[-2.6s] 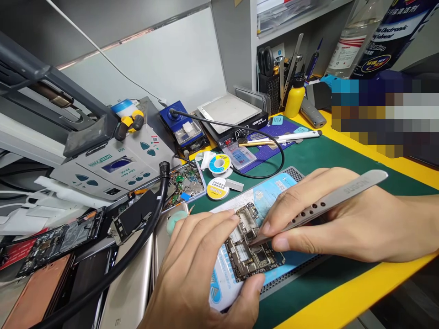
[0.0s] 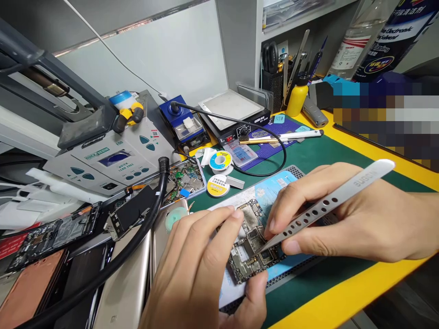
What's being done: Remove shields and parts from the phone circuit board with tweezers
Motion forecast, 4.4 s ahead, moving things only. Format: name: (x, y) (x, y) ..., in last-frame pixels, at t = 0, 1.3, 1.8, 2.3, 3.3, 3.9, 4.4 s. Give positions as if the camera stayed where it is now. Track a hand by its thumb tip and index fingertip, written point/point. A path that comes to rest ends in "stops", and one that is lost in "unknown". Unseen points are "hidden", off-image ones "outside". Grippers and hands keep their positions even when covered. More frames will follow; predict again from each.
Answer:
right hand: (276, 257)/(268, 243) (276, 245)/(270, 244) (273, 243)/(267, 243) (275, 246)/(271, 243) (285, 252)/(276, 256) (283, 252)/(275, 250) (283, 252)/(275, 250)

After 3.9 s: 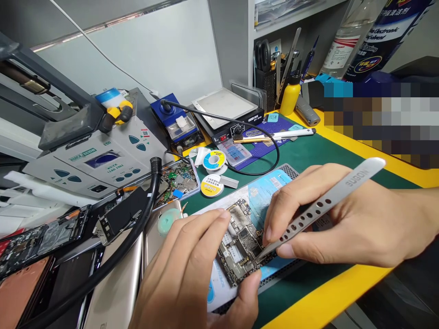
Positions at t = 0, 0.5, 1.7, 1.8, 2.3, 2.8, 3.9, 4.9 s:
perforated metal tweezers: (320, 206) (320, 205) (321, 207) (323, 212) (340, 224) (347, 228) (341, 216) (341, 213)
left hand: (234, 257)/(228, 219) (230, 258)/(226, 220) (228, 246)/(225, 218) (228, 245)/(226, 217) (228, 246)/(232, 219) (224, 247)/(232, 218) (222, 248)/(230, 220) (264, 246)/(242, 199)
right hand: (274, 252)/(267, 250) (275, 252)/(267, 250) (272, 247)/(266, 246) (276, 247)/(267, 249) (285, 255)/(285, 271) (286, 256)/(285, 272) (291, 248)/(293, 267) (290, 237)/(282, 251)

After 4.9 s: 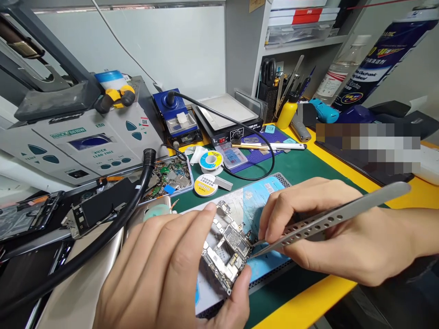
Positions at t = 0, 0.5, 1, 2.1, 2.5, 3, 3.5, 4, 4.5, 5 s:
left hand: (255, 248)/(241, 198) (229, 249)/(211, 208) (223, 243)/(208, 210) (225, 247)/(217, 216) (224, 245)/(217, 216) (224, 245)/(219, 215) (225, 246)/(220, 216) (227, 247)/(221, 216) (228, 248)/(221, 219) (227, 250)/(221, 221)
right hand: (281, 241)/(272, 254) (277, 235)/(266, 247) (277, 234)/(269, 251) (274, 234)/(271, 248) (272, 235)/(271, 248) (271, 233)/(269, 246) stops

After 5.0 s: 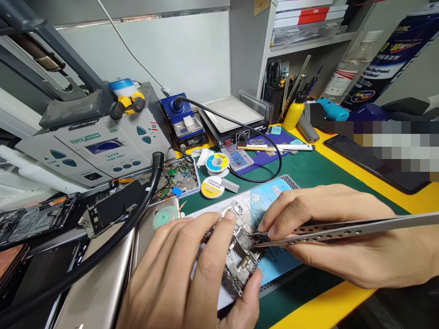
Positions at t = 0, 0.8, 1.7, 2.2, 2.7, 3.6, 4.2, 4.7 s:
perforated metal tweezers: (347, 230) (348, 230) (351, 233) (351, 235) (350, 238) (351, 241) (350, 243) (355, 244)
left hand: (235, 253)/(229, 223) (235, 252)/(233, 225) (236, 252)/(236, 227) (236, 253)/(236, 228) unknown
right hand: (278, 238)/(275, 249) (274, 237)/(273, 251) (277, 241)/(276, 251) (277, 245)/(275, 255) (280, 248)/(276, 254) (280, 254)/(274, 255) (279, 254)/(274, 254) (281, 262)/(276, 265)

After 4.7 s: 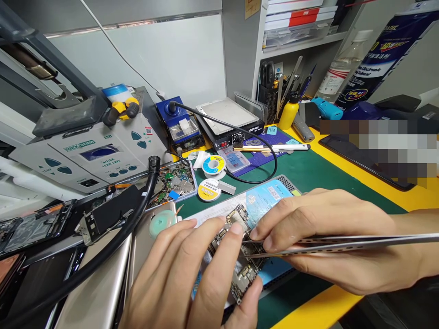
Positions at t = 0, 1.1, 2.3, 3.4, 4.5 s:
perforated metal tweezers: (346, 245) (343, 248) (347, 252) (345, 255) (344, 254)
right hand: (275, 264)/(270, 267) (276, 261)/(271, 272) (285, 263)/(276, 278) (287, 263)/(275, 283) (289, 259)/(276, 278)

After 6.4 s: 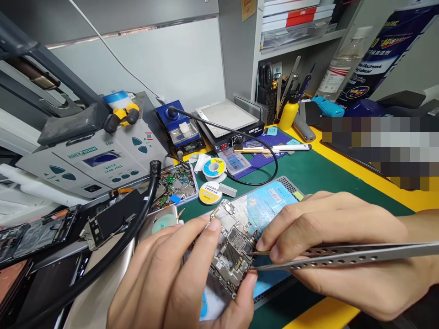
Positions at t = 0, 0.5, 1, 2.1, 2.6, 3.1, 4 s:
phone circuit board: (227, 248) (220, 242) (220, 243) (220, 245) (220, 246) stops
left hand: (225, 252)/(217, 226) (215, 246)/(211, 228) (212, 247)/(213, 233) (211, 247)/(217, 234) unknown
right hand: (287, 269)/(279, 280) (286, 264)/(277, 275) (287, 264)/(274, 274) (291, 260)/(280, 278) (291, 257)/(283, 278) (290, 254)/(285, 273) (294, 251)/(288, 271)

